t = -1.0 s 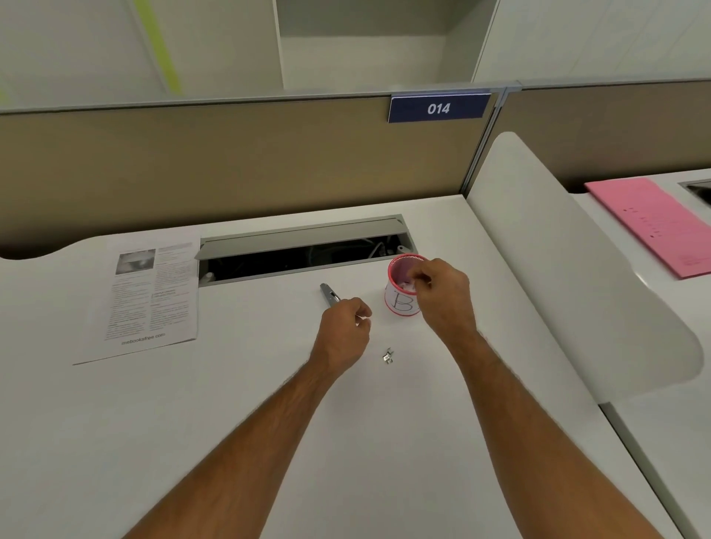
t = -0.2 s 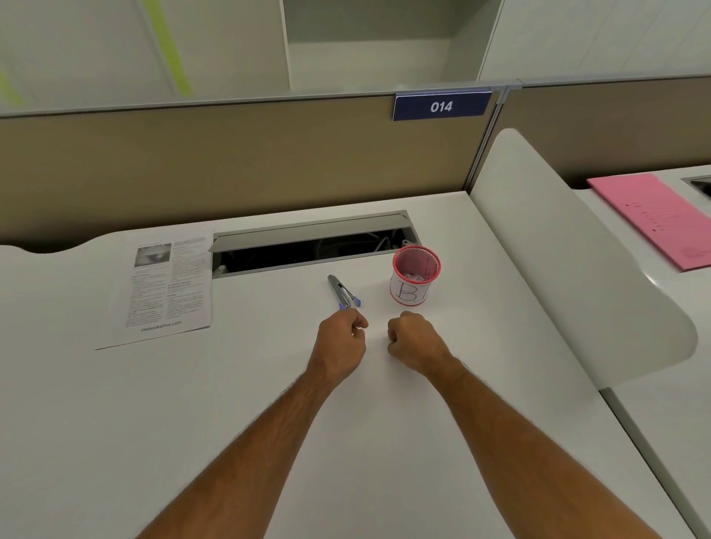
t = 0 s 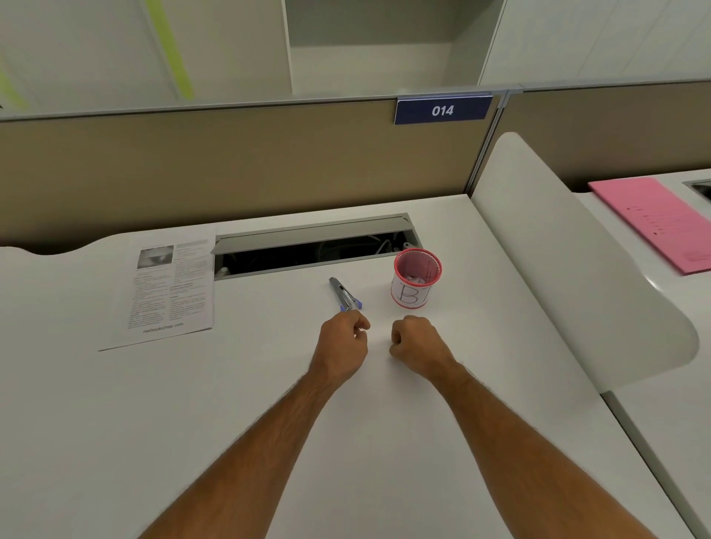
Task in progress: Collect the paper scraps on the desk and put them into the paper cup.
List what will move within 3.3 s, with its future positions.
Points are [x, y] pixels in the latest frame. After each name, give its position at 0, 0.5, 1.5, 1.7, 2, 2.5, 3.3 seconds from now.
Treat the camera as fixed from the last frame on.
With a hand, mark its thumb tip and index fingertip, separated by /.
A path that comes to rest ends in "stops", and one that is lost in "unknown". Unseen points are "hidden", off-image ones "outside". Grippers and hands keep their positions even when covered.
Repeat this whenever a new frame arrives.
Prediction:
left hand: [357, 328]/[364, 321] [364, 325]/[370, 319] [380, 290]/[384, 284] [369, 300]/[376, 294] [360, 315]/[367, 307] [353, 327]/[359, 317] [371, 302]/[373, 294]
right hand: [395, 345]/[397, 344] [412, 319]/[410, 317] [430, 258]/[423, 255] [421, 273]/[415, 270] [407, 335]/[400, 327] [405, 340]/[399, 343] [419, 265]/[418, 265]

